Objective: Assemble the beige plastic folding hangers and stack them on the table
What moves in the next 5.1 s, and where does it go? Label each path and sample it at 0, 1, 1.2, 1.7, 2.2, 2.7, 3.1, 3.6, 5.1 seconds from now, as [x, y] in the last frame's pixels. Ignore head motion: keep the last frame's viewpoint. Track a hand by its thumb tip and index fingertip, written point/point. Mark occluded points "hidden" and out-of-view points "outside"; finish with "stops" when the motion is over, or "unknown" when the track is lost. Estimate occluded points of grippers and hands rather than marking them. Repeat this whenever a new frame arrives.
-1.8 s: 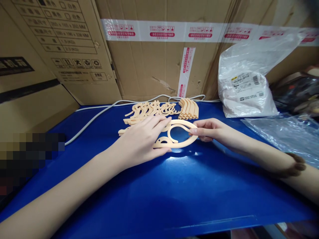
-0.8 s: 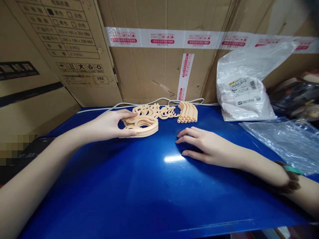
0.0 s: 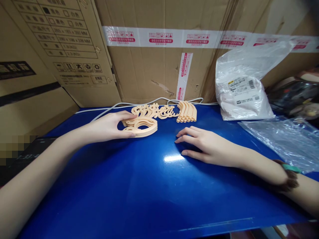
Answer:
beige plastic hanger hook: hidden hidden hidden hidden hidden hidden hidden [173, 112] [166, 110]
left hand: [139, 134]/[137, 116] [138, 134]/[137, 117] [138, 133]/[137, 117] [139, 134]/[137, 117] [138, 134]/[137, 117] [138, 136]/[136, 116] [161, 141]/[163, 119] [170, 158]/[175, 145] [168, 158]/[173, 145]

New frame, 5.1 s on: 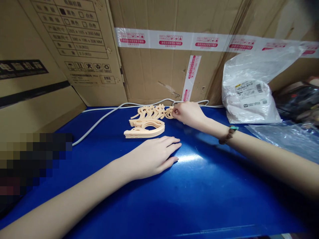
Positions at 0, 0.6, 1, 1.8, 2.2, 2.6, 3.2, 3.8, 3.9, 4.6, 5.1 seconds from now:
beige plastic hanger hook: [174, 112] [188, 105] [183, 133] [182, 138] [182, 139] [182, 138] [179, 131] [181, 136] [182, 137] [202, 122] [201, 124]
curved beige plastic hanger arm: hidden hidden [201, 112] [201, 112] [201, 113] [203, 113] [199, 146] [189, 156] [189, 156] [188, 156] [178, 147]
left hand: [178, 160]/[182, 147] [190, 146]/[189, 143] [187, 136]/[180, 149] [181, 139]/[176, 152] [182, 140]/[176, 153] [182, 139]/[176, 153] [179, 132]/[175, 146] [181, 137]/[180, 148] [183, 138]/[181, 149] [187, 150]/[188, 144] [185, 153]/[178, 152]
right hand: [174, 111]/[176, 113] [190, 113]/[189, 116] [189, 147]/[187, 148] [203, 114]/[206, 113] [198, 112]/[203, 113] [198, 112]/[203, 112] [192, 141]/[196, 139] [199, 128]/[200, 129] [196, 131]/[191, 123] [192, 131]/[195, 136] [191, 131]/[191, 137]

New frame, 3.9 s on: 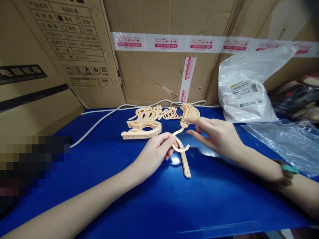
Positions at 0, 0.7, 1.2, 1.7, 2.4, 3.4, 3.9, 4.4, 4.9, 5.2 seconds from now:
beige plastic hanger hook: [175, 137] [195, 122] [194, 125] [193, 126] [193, 124] [195, 124] [195, 123] [193, 124] stops
curved beige plastic hanger arm: [183, 155] [184, 156] [174, 147] [168, 150] [167, 148] [171, 144] stops
left hand: [178, 138]/[176, 149] [181, 149]/[184, 144] [180, 153]/[174, 152] [168, 152]/[173, 146] [174, 149]/[173, 149] [176, 145]/[171, 152] [179, 145]/[174, 153] [179, 146]/[176, 152] [179, 148]/[178, 150] [178, 147]/[178, 149]
right hand: [191, 131]/[186, 123] [187, 131]/[191, 136] [186, 132]/[186, 137] [184, 135]/[183, 139] [186, 129]/[185, 137] [189, 131]/[185, 135] [189, 128]/[186, 131] [189, 131]/[186, 125] [189, 133]/[186, 126] [188, 133]/[187, 127]

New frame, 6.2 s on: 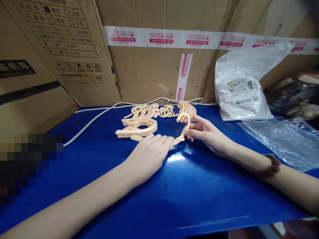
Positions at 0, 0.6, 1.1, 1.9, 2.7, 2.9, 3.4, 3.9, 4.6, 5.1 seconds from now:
beige plastic hanger hook: [187, 123] [187, 124] [186, 124] [176, 123] [175, 127] [175, 128] [174, 127] [171, 125] [176, 130] [178, 137]
curved beige plastic hanger arm: [166, 143] [167, 143] [167, 144] [164, 144] [158, 156] [158, 157] [158, 156] [156, 153] [157, 160] [160, 168]
curved beige plastic hanger arm: hidden hidden [193, 110] [193, 110] [204, 122] [208, 128] [208, 138] [190, 146] [187, 149] [192, 136]
left hand: [171, 147]/[170, 147] [170, 147]/[170, 146] [170, 148]/[170, 146] [174, 141]/[172, 147] [174, 146]/[176, 142] [175, 146]/[176, 143] [175, 145]/[175, 142] [171, 136]/[174, 138] [176, 141]/[182, 141] [182, 152]/[182, 152]
right hand: [183, 131]/[184, 122] [182, 132]/[183, 122] [183, 133]/[180, 116] [200, 116]/[197, 112] [206, 126]/[210, 127] [215, 133]/[211, 127] [199, 135]/[204, 136] [188, 142]/[187, 146] [179, 151]/[183, 149] [185, 138]/[184, 139]

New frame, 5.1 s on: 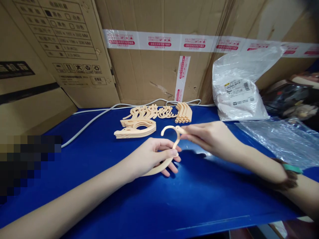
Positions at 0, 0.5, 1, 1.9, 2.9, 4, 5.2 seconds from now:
beige plastic hanger hook: [177, 137] [171, 127] [172, 128] [172, 128] [173, 126] [180, 133] [176, 133]
curved beige plastic hanger arm: [159, 168] [156, 155] [154, 158] [154, 157] [156, 155] [157, 152] [152, 151]
curved beige plastic hanger arm: [190, 135] [184, 147] [184, 146] [182, 147] [181, 149] [189, 146] [182, 131]
left hand: [181, 151]/[180, 151] [173, 135]/[176, 134] [172, 137]/[176, 135] [173, 139]/[173, 144] [174, 142]/[173, 143] [179, 150]/[166, 161] [176, 150]/[164, 158]
right hand: [183, 138]/[183, 139] [177, 151]/[182, 151] [177, 150]/[179, 149] [179, 151]/[176, 144] [178, 152]/[177, 152] [181, 155]/[185, 148] [181, 144]/[176, 138]

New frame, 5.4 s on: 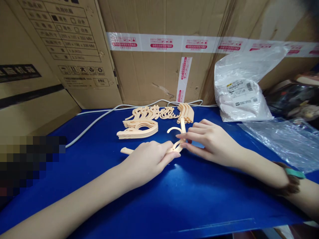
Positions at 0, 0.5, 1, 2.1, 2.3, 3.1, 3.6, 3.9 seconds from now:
beige plastic hanger hook: [179, 135] [180, 134] [181, 136] [181, 139] [180, 137] [189, 131] stops
curved beige plastic hanger arm: [155, 152] [169, 158] [176, 157] [183, 154] [182, 154] [179, 151] stops
small beige plastic hanger end piece: hidden [135, 113] [135, 113] [135, 113] [135, 113] [135, 111] [135, 109] [135, 106]
left hand: [178, 152]/[167, 160] [182, 162]/[173, 160] [178, 161]/[173, 159] [175, 147]/[176, 144] [150, 110]/[150, 111] [143, 110]/[135, 112] [140, 111]/[135, 113] [138, 105]/[135, 109]
right hand: [183, 144]/[179, 140] [182, 142]/[183, 143] [191, 139]/[185, 140] [189, 135]/[187, 138] [181, 143]/[182, 141] [180, 155]/[181, 156] [179, 155]/[179, 153] [180, 154]/[179, 153]

